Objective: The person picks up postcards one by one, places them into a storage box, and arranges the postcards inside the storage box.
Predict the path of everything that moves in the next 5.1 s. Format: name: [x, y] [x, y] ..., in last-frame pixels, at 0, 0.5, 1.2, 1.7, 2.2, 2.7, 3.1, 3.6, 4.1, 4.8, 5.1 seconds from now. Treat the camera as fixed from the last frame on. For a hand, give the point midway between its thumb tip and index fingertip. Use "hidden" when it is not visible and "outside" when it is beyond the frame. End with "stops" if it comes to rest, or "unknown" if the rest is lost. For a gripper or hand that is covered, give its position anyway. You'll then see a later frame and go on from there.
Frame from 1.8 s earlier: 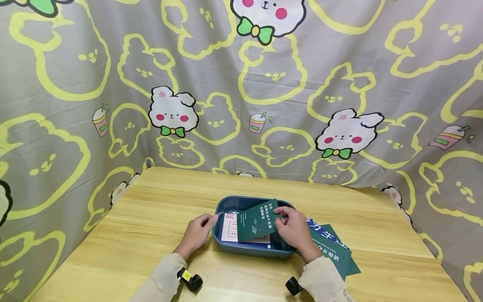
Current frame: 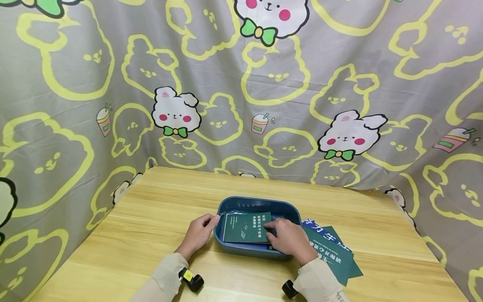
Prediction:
green postcard with horizontal slogan: [331, 255] [331, 255] [331, 255] [331, 255] [321, 249] [323, 247] [323, 247] [323, 241] stops
right hand: [266, 232] [266, 235] [267, 231] [301, 210] [314, 234] [317, 236] [320, 233] [323, 226] [326, 225] stops

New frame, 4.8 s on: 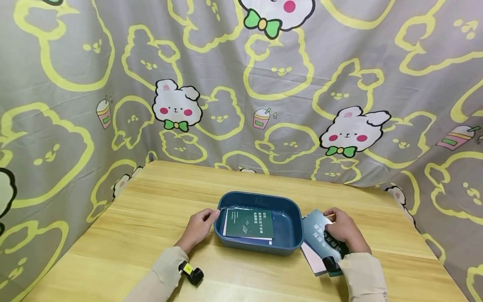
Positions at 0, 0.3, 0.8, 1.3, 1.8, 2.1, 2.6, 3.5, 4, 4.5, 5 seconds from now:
green postcard with horizontal slogan: [325, 237] [325, 236] [327, 235] [327, 233] [329, 228] [326, 221] [331, 210] [326, 199] [315, 200] [308, 199] [299, 199]
right hand: [329, 223] [330, 222] [331, 221] [332, 217] [338, 212] [346, 205] [355, 203] [350, 201] [338, 201] [332, 199] [324, 201]

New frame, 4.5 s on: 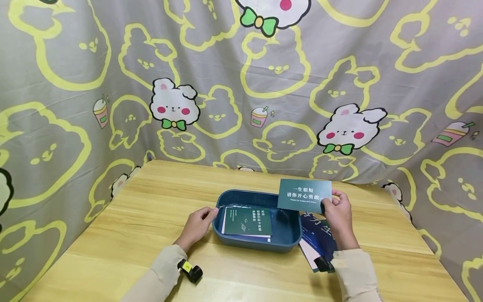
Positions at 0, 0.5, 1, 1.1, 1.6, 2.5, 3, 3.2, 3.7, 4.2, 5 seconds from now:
green postcard with horizontal slogan: [305, 196] [297, 196] [289, 199] [288, 199] [282, 200] [271, 203] [264, 207] [262, 208] [251, 215] [248, 218] [246, 222]
right hand: [329, 197] [321, 198] [312, 199] [310, 199] [304, 199] [292, 202] [283, 206] [281, 207] [271, 210] [268, 216] [266, 228]

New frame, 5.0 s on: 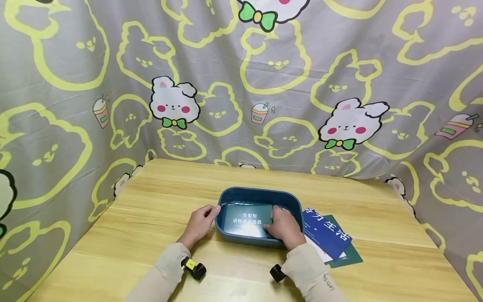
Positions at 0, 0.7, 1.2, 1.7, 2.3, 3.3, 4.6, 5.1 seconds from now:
blue postcard with large white characters: [327, 234] [327, 234] [327, 234] [327, 234] [319, 233] [322, 228] [324, 216] [324, 212]
right hand: [268, 225] [269, 227] [270, 225] [287, 202] [333, 230] [338, 230] [347, 209] unknown

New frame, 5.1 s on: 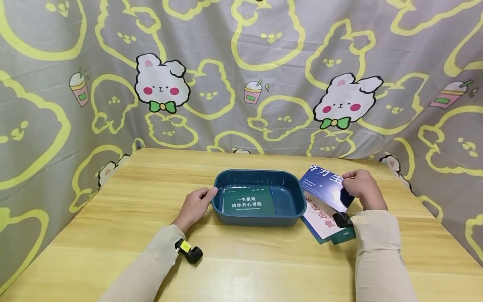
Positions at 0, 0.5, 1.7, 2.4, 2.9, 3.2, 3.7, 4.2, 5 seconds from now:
blue postcard with large white characters: [325, 188] [326, 184] [317, 177] [303, 177] [295, 176] [289, 175] [278, 177] [269, 182] [252, 194]

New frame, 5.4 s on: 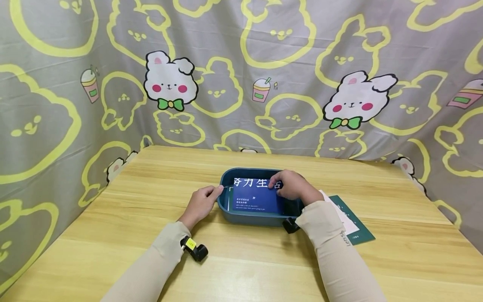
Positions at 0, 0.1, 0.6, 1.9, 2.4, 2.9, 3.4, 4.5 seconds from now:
pink postcard with red calligraphy: [344, 220] [344, 220] [344, 220] [344, 220] [325, 210] [329, 203] [331, 196] [332, 182]
right hand: [275, 192] [274, 194] [273, 196] [324, 191] [330, 208] [334, 198] [337, 190] [345, 172]

